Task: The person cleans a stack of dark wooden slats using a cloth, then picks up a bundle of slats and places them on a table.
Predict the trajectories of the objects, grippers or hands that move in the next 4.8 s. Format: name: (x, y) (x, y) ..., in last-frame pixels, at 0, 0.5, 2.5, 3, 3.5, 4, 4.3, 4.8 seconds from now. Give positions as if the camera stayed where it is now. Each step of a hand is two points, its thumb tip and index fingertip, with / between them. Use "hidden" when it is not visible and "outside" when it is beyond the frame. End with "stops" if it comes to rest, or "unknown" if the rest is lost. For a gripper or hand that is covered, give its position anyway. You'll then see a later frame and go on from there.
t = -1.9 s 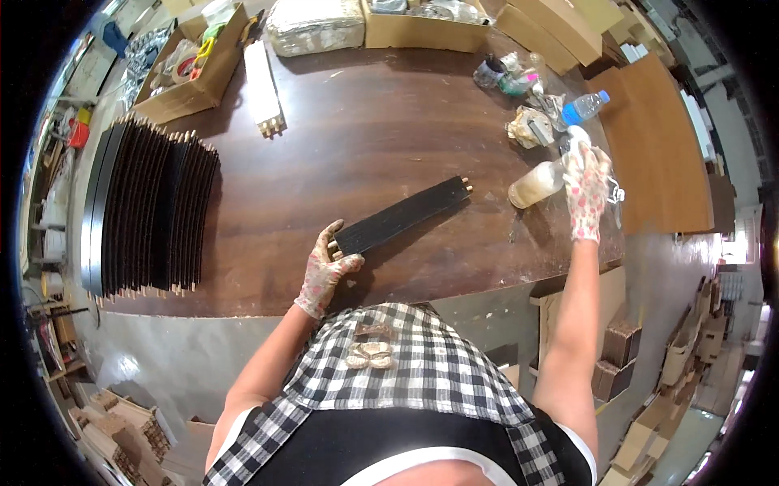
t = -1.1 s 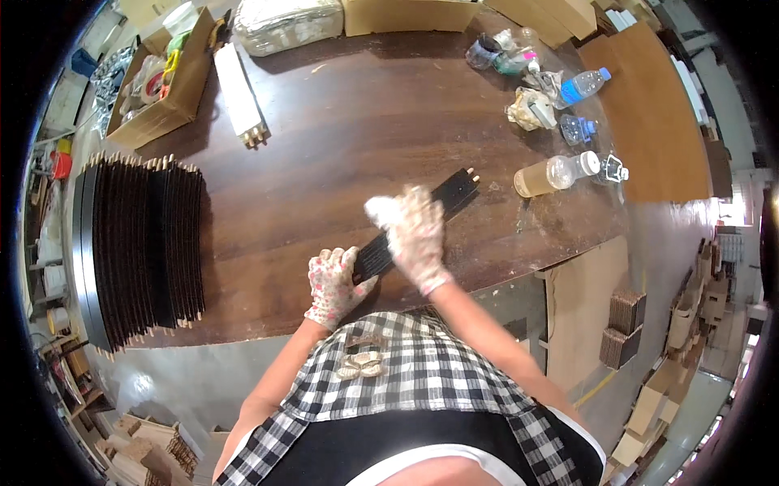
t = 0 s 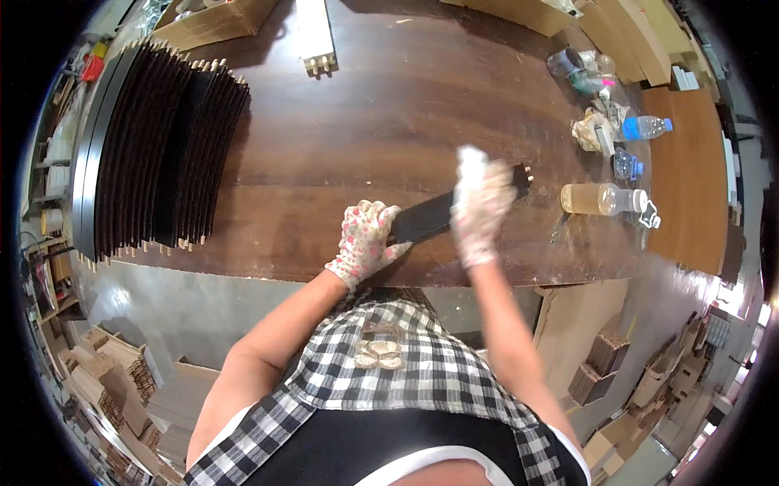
black wooden slat with dowels: (446, 211) (444, 208) (419, 207) (416, 208) (418, 206) (425, 206) stops
white cloth: (470, 170) (446, 172) (474, 221) (471, 210) (417, 213) (468, 203) (487, 197) (477, 192)
left hand: (401, 244)/(396, 210) (393, 244)/(390, 210) (379, 231)/(377, 191) (373, 228)/(370, 182) (376, 227)/(374, 194) (380, 232)/(375, 195) (378, 232)/(373, 196) (384, 237)/(384, 200)
right hand: (461, 190)/(483, 166) (451, 190)/(464, 166) (442, 211)/(462, 213) (452, 196)/(464, 201) (414, 210)/(420, 205) (466, 197)/(474, 196) (491, 186)/(494, 196) (478, 183)/(483, 189)

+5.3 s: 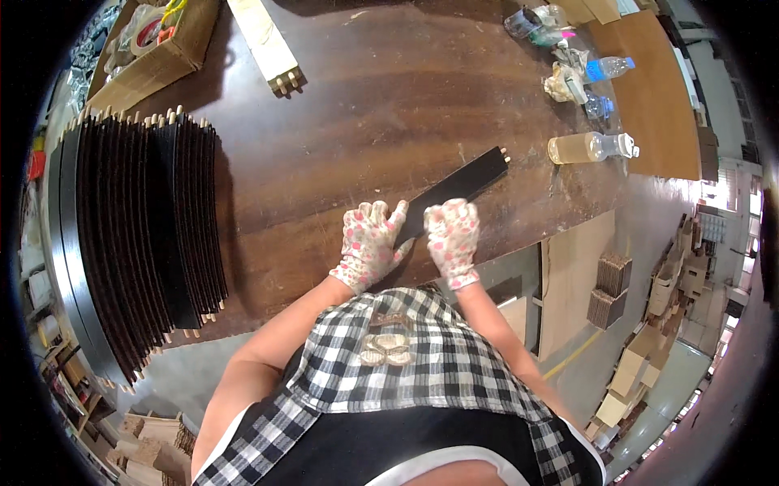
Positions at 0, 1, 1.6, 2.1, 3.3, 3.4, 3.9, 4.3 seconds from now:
black wooden slat with dowels: (446, 197) (444, 197) (428, 196) (431, 193) (451, 189) (454, 188) (449, 182) (450, 179)
white cloth: (433, 217) (492, 162) (441, 185) (484, 154) (501, 146) (509, 170) (607, 128) (603, 194)
white-capped bottle of yellowish liquid: (588, 148) (588, 148) (588, 148) (588, 148) (588, 148) (588, 148) (573, 144) (577, 143)
left hand: (405, 243)/(401, 204) (398, 244)/(397, 205) (388, 243)/(389, 204) (387, 236)/(389, 199) (430, 244)/(411, 202) (418, 236)/(401, 198) (395, 211)/(389, 195) (389, 202)/(390, 190)
right hand: (432, 208)/(437, 217) (498, 150)/(499, 157) (445, 179)/(444, 191) (493, 146)/(488, 161) (508, 135)/(501, 137) (517, 149)/(513, 148) (602, 130)/(612, 123) (623, 179)/(613, 176)

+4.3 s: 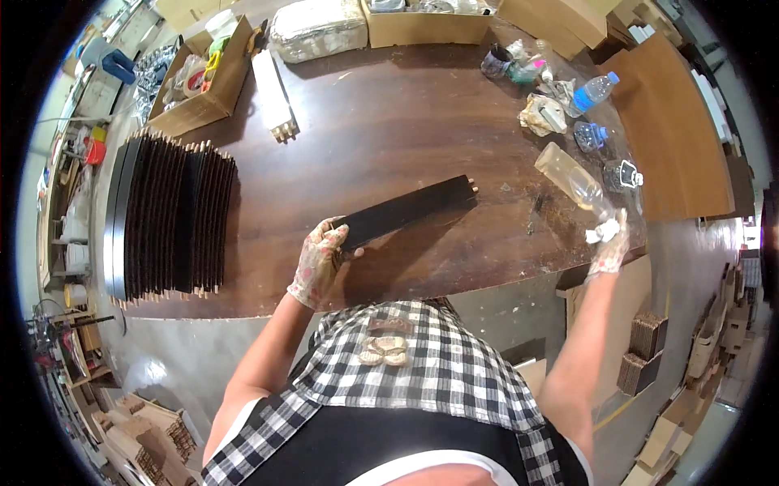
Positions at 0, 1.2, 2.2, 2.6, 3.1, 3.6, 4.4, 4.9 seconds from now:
black wooden slat with dowels: (403, 210) (411, 225) (417, 218) (416, 220) (398, 226) stops
white cloth: (602, 231) (394, 222) (384, 229) (349, 239) (451, 194) (478, 211) (430, 210) (464, 202)
white-capped bottle of yellowish liquid: (572, 180) (553, 169) stops
left hand: (342, 225)/(351, 218) (365, 243)/(368, 229) (362, 233)/(370, 219) (330, 218)/(366, 222) (348, 250)/(351, 235) (351, 251)/(345, 221) (356, 248)/(357, 227) (329, 238)/(344, 230)
right hand: (623, 210)/(612, 210) (394, 233)/(398, 229) (387, 237)/(394, 237) (350, 253)/(351, 247) (451, 196)/(456, 192) (484, 200)/(486, 197) (430, 209)/(436, 218) (467, 198)/(469, 194)

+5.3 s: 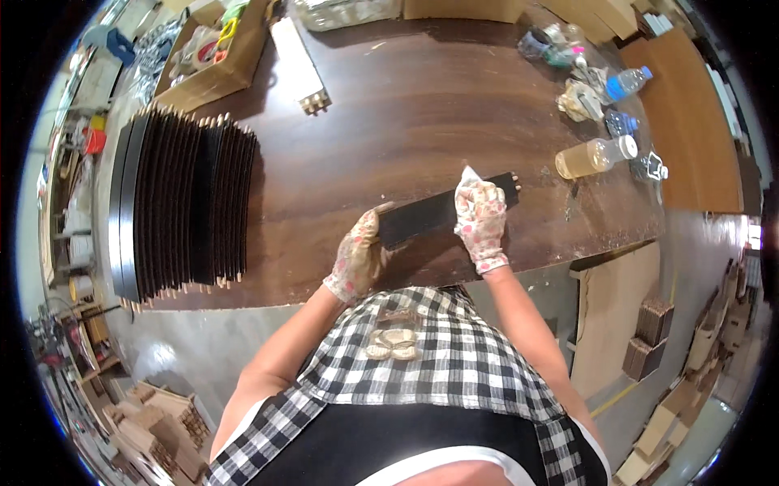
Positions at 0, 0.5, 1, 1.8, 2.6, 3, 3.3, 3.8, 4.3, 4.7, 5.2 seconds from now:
black wooden slat with dowels: (443, 211) (452, 205) (451, 205) (451, 199) (459, 196) (458, 199) (459, 206) (454, 212) (457, 214) (451, 211) (463, 203)
white cloth: (467, 183) (381, 215) (415, 195) (617, 156) (624, 205) (623, 167) (588, 176) (484, 198) (508, 166) (490, 163) (492, 175)
left hand: (368, 209)/(395, 204) (367, 209)/(394, 205) (370, 213)/(388, 209) (375, 212)/(386, 202) (380, 208)/(392, 201) (384, 214)/(396, 207) (398, 230)/(401, 214) (406, 236)/(401, 217) (416, 245)/(410, 222) (417, 242)/(410, 219) (423, 245)/(421, 207)
right hand: (459, 190)/(461, 192) (379, 243)/(382, 238) (408, 226)/(412, 209) (621, 142)/(629, 132) (646, 189)/(636, 186) (622, 151)/(629, 139) (592, 151)/(593, 138) (479, 204)/(483, 207) (501, 166)/(505, 167) (490, 166)/(493, 164) (485, 173)/(489, 180)

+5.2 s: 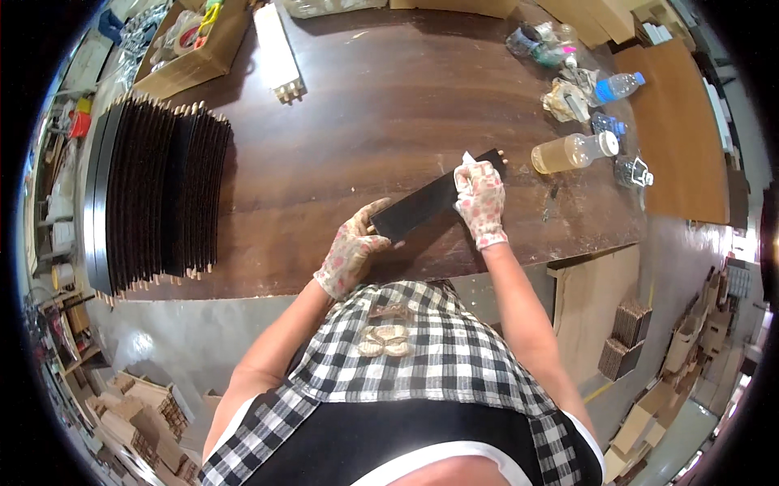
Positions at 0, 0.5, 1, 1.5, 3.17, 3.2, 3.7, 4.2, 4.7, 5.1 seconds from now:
black wooden slat with dowels: (433, 199) (426, 194) (423, 197) (416, 206) (428, 137) (438, 133) (416, 150) (420, 172) (167, 181) (168, 197)
white cloth: (465, 171) (367, 209) (463, 168) (453, 160) (358, 189) (357, 202) (483, 111) (483, 82) (446, 159) (439, 181)
left hand: (390, 242)/(390, 202) (379, 236)/(384, 199) (383, 235)/(392, 201) (365, 247)/(364, 220) (396, 237)/(375, 182) (399, 236)/(378, 183) (391, 213)/(401, 194) (390, 218)/(397, 185) (180, 247)/(172, 211) (246, 190)/(228, 159)
right hand: (457, 168)/(462, 176) (368, 230)/(372, 226) (456, 164)/(460, 160) (455, 158)/(458, 150) (408, 167)/(406, 142) (365, 199)/(365, 170) (517, 92)/(514, 78) (489, 70)/(488, 56) (451, 139)/(448, 129) (446, 161)/(442, 150)

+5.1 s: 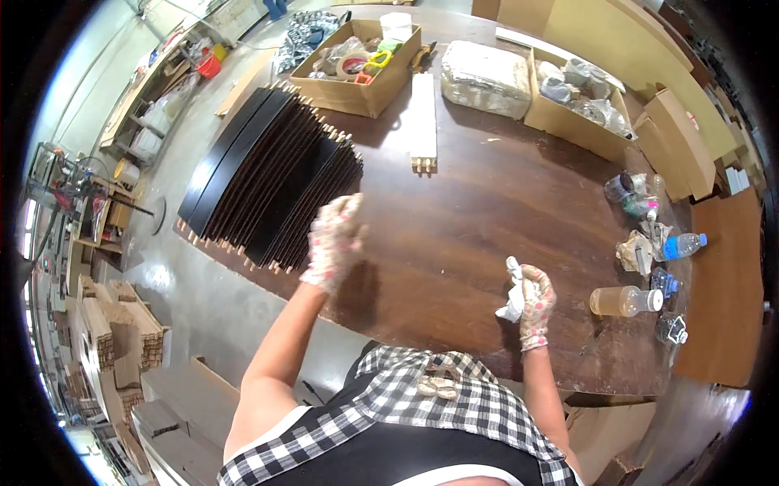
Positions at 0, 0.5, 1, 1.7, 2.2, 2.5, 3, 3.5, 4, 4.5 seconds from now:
white cloth: (512, 293) (501, 340) (500, 340) (520, 410) (546, 404) (568, 383) (541, 414) (507, 437) (478, 472) (474, 467)
white-capped bottle of yellowish liquid: (624, 301) (624, 301) (624, 301) (624, 301) (624, 301) (624, 301) (624, 295) (640, 286) stops
bundle of white slats: (422, 122) (418, 112) (402, 104) stops
left hand: (359, 226)/(358, 194) (427, 155)/(407, 122) (446, 178)/(438, 151) (525, 311)/(541, 279) (529, 210)/(535, 189) (533, 353)/(546, 335) (588, 304)/(601, 279) (561, 281)/(574, 256) (556, 364)/(568, 361) (591, 322)/(600, 328)
right hand: (524, 279)/(525, 268) (513, 329)/(515, 321) (515, 332)/(518, 322) (537, 409)/(544, 399) (562, 394)/(565, 386) (582, 371)/(583, 362) (555, 408)/(556, 399) (517, 439)/(522, 433) (492, 477)/(495, 473) (485, 471)/(489, 467)

